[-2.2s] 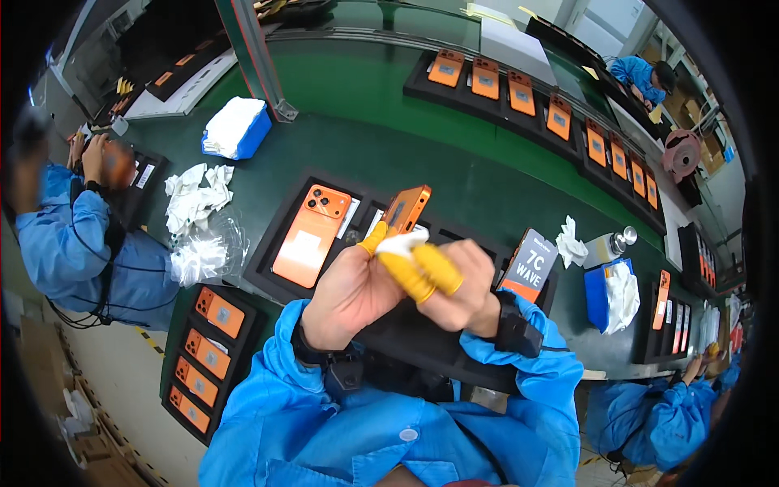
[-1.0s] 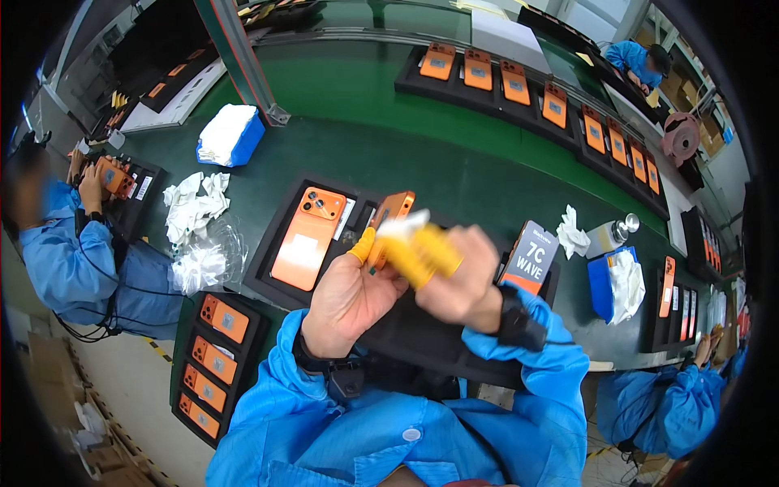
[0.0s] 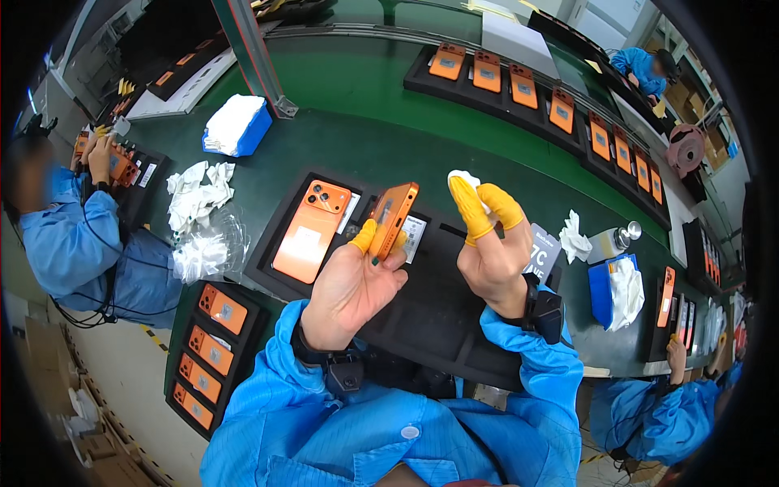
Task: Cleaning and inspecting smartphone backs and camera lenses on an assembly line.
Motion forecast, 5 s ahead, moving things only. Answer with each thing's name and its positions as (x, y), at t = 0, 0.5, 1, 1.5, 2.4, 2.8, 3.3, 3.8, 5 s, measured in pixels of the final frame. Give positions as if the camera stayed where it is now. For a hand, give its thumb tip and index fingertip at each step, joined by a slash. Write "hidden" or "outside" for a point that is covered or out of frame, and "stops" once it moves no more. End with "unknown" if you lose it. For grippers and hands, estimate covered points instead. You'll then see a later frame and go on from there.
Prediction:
orange smartphone: (392, 219) (397, 214) (396, 182) (392, 261) stops
orange smartphone: (312, 230) (312, 230) (312, 230) (312, 230) (340, 238) (367, 247) (351, 239) (353, 231) (332, 276)
white cleaning cloth: (463, 180) (391, 248) (455, 170) (348, 286) (396, 321) (352, 291) (332, 288) (363, 186) (365, 250)
left hand: (370, 228)/(391, 220) (372, 227)/(396, 219) (386, 223)/(377, 211) (285, 249)/(274, 231) (326, 289)/(312, 282) (349, 309)/(329, 284) (333, 300)/(305, 273) (347, 247)/(343, 229) (306, 294)/(299, 274)
right hand: (469, 223)/(460, 187) (426, 287)/(398, 258) (472, 214)/(456, 178) (372, 310)/(356, 291) (430, 336)/(387, 324) (379, 313)/(346, 298) (361, 303)/(344, 288) (386, 216)/(364, 197) (398, 287)/(358, 261)

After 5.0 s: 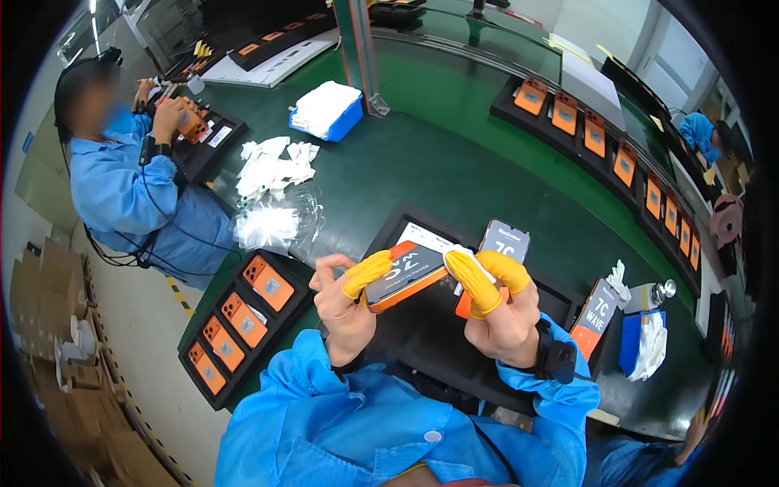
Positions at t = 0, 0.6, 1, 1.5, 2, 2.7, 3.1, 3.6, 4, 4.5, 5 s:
orange smartphone: (408, 274) (425, 301) (416, 281) (402, 261) (424, 272) (442, 256) (436, 234) (442, 248) (439, 239) (415, 213) (449, 231)
white cleaning cloth: (458, 254) (459, 227) (423, 267) (407, 297) (445, 218) (474, 209) (433, 262) (474, 210) (482, 203) (415, 319) (398, 312)
left hand: (376, 286)/(378, 265) (405, 288)/(440, 285) (403, 267)/(428, 269) (398, 256)/(421, 257) (412, 258)/(430, 261) (417, 254)/(443, 249) (417, 246)/(441, 238) (422, 254)/(440, 245) (422, 249)/(435, 239) (412, 239)/(402, 225) (422, 273)/(433, 244)
right hand: (474, 295)/(455, 261) (476, 270)/(463, 234) (445, 308)/(424, 281) (435, 326)/(411, 304) (464, 259)/(449, 227) (476, 271)/(472, 224) (450, 316)/(430, 284) (480, 265)/(468, 226) (498, 252)/(487, 213) (437, 349)/(415, 332) (419, 353)/(419, 340)

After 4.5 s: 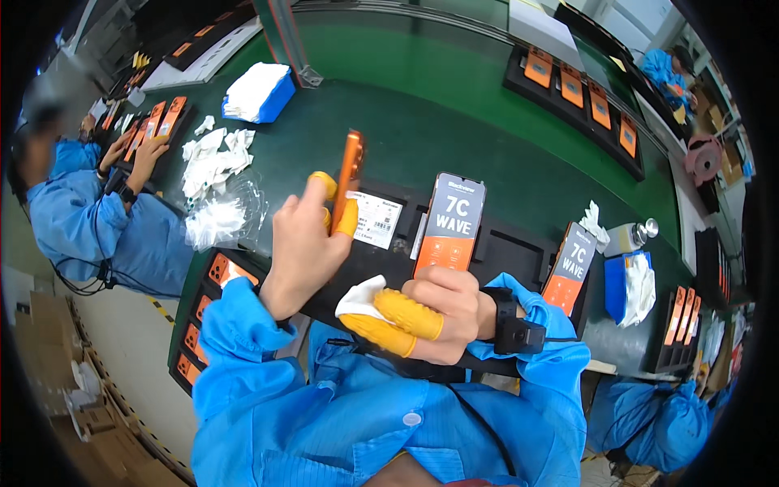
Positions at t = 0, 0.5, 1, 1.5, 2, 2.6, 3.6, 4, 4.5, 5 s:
orange smartphone: (347, 183) (392, 196) (318, 191) stops
white cleaning cloth: (362, 298) (343, 293) (554, 263) (567, 294) (530, 299) (480, 336) (498, 304) (482, 311) (473, 312) (477, 304)
black foam tray: (432, 268) (432, 268) (430, 287) (425, 284) (402, 280) stops
left hand: (353, 210)/(339, 197) (374, 244)/(380, 212) (341, 245)/(338, 211) (325, 240)/(307, 205) (427, 342)/(438, 321) (468, 337)/(482, 329) (456, 321)/(458, 289) (463, 323)/(468, 308) (435, 294)/(454, 289) (436, 297)/(456, 287)
right hand: (394, 326)/(360, 313) (376, 332)/(371, 319) (560, 293)/(556, 267) (568, 299)/(574, 281) (531, 316)/(540, 298) (504, 301)/(499, 278) (494, 315)/(498, 292) (478, 327)/(480, 303) (515, 296)/(503, 280) (507, 301)/(504, 282)

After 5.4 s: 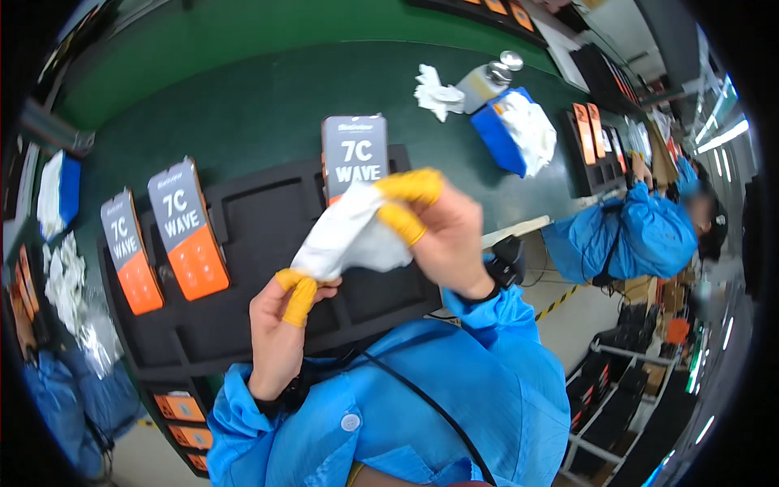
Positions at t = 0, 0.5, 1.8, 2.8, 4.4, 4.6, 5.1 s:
white cleaning cloth: (351, 234) (518, 119) hidden hidden hidden hidden hidden
white cleaning cloth: hidden hidden (332, 262) (342, 238) (352, 256) (346, 180) (338, 173)
left hand: (311, 284)/(323, 266) (326, 291)/(336, 280) (303, 273)/(313, 244) (307, 261)/(320, 235) (357, 306)/(353, 291) (355, 308)/(348, 298) (352, 305)/(347, 286)
right hand: (387, 212)/(378, 189) (517, 123)/(531, 109) (362, 278)/(337, 227) (359, 223)/(343, 214) (382, 246)/(376, 237) (381, 192)/(373, 180) (376, 182)/(361, 168)

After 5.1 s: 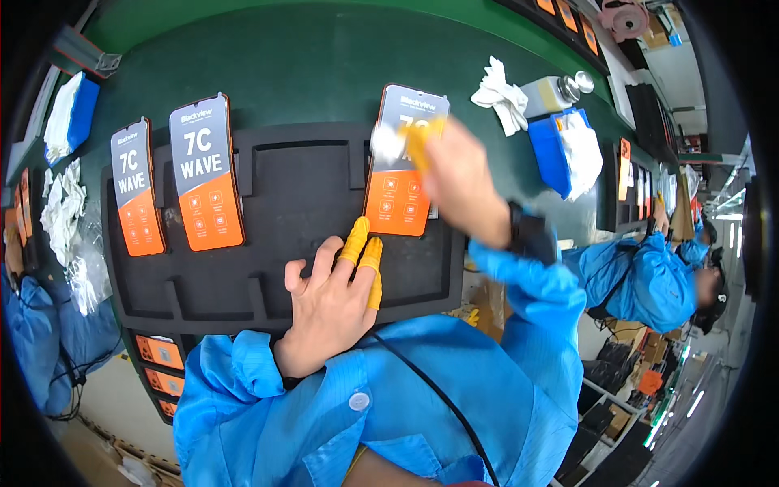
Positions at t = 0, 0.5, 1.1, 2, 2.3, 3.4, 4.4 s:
white cleaning cloth: (387, 142) (360, 236) (237, 132) (228, 173) (247, 254) (161, 167) (152, 130)
left hand: (368, 281)/(367, 260) (366, 290)/(364, 268) (262, 287)/(247, 263) (279, 294)/(252, 273) (285, 290)/(264, 286) (206, 285)/(182, 262) (212, 286)/(197, 278)
right hand: (423, 161)/(413, 144) (399, 235)/(388, 227) (271, 131)/(257, 114) (260, 170)/(248, 159) (282, 258)/(263, 251) (185, 164)/(172, 152) (174, 122)/(158, 115)

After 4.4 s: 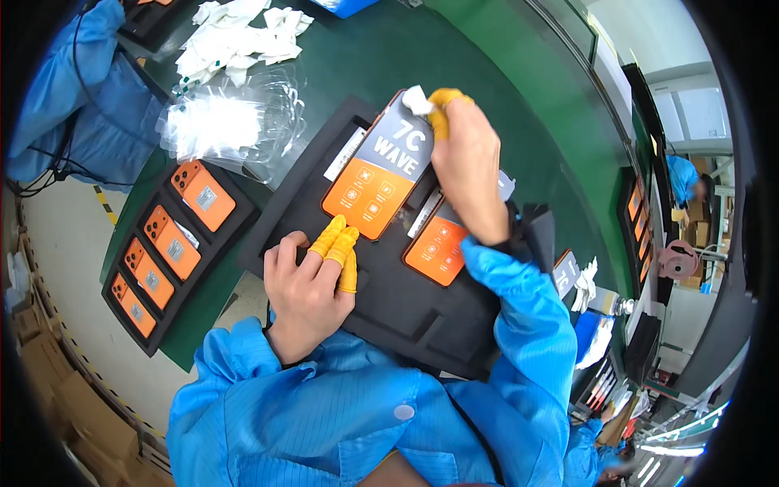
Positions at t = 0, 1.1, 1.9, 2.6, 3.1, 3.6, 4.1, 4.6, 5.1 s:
orange smartphone: (448, 237) (448, 237) (448, 237) (448, 237) (473, 202) (483, 215) (501, 231) stops
orange smartphone: (383, 167) (383, 167) (383, 167) (383, 167) (383, 167) (383, 167) (407, 143) (431, 175) (431, 175)
orange smartphone: (564, 275) (564, 275) (564, 275) (564, 275) (555, 292) (563, 302) stops
white cleaning cloth: (416, 101) (321, 213) (445, 290) (602, 331) hidden hidden hidden hidden hidden
left hand: (339, 262)/(338, 247) (340, 257)/(335, 237) (322, 245)/(325, 223) (403, 280)/(417, 265) (426, 236)/(441, 202) (394, 205)/(411, 183) (346, 176)/(354, 133) (304, 150)/(317, 108) (279, 221)/(291, 186)
right hand: (439, 121)/(437, 102) (355, 219)/(351, 211) (459, 304)/(467, 285) (596, 342)/(606, 341) (502, 294)/(547, 276) (539, 320)/(556, 302) (534, 316)/(562, 298) (531, 319)/(556, 298) (505, 291)/(516, 270)

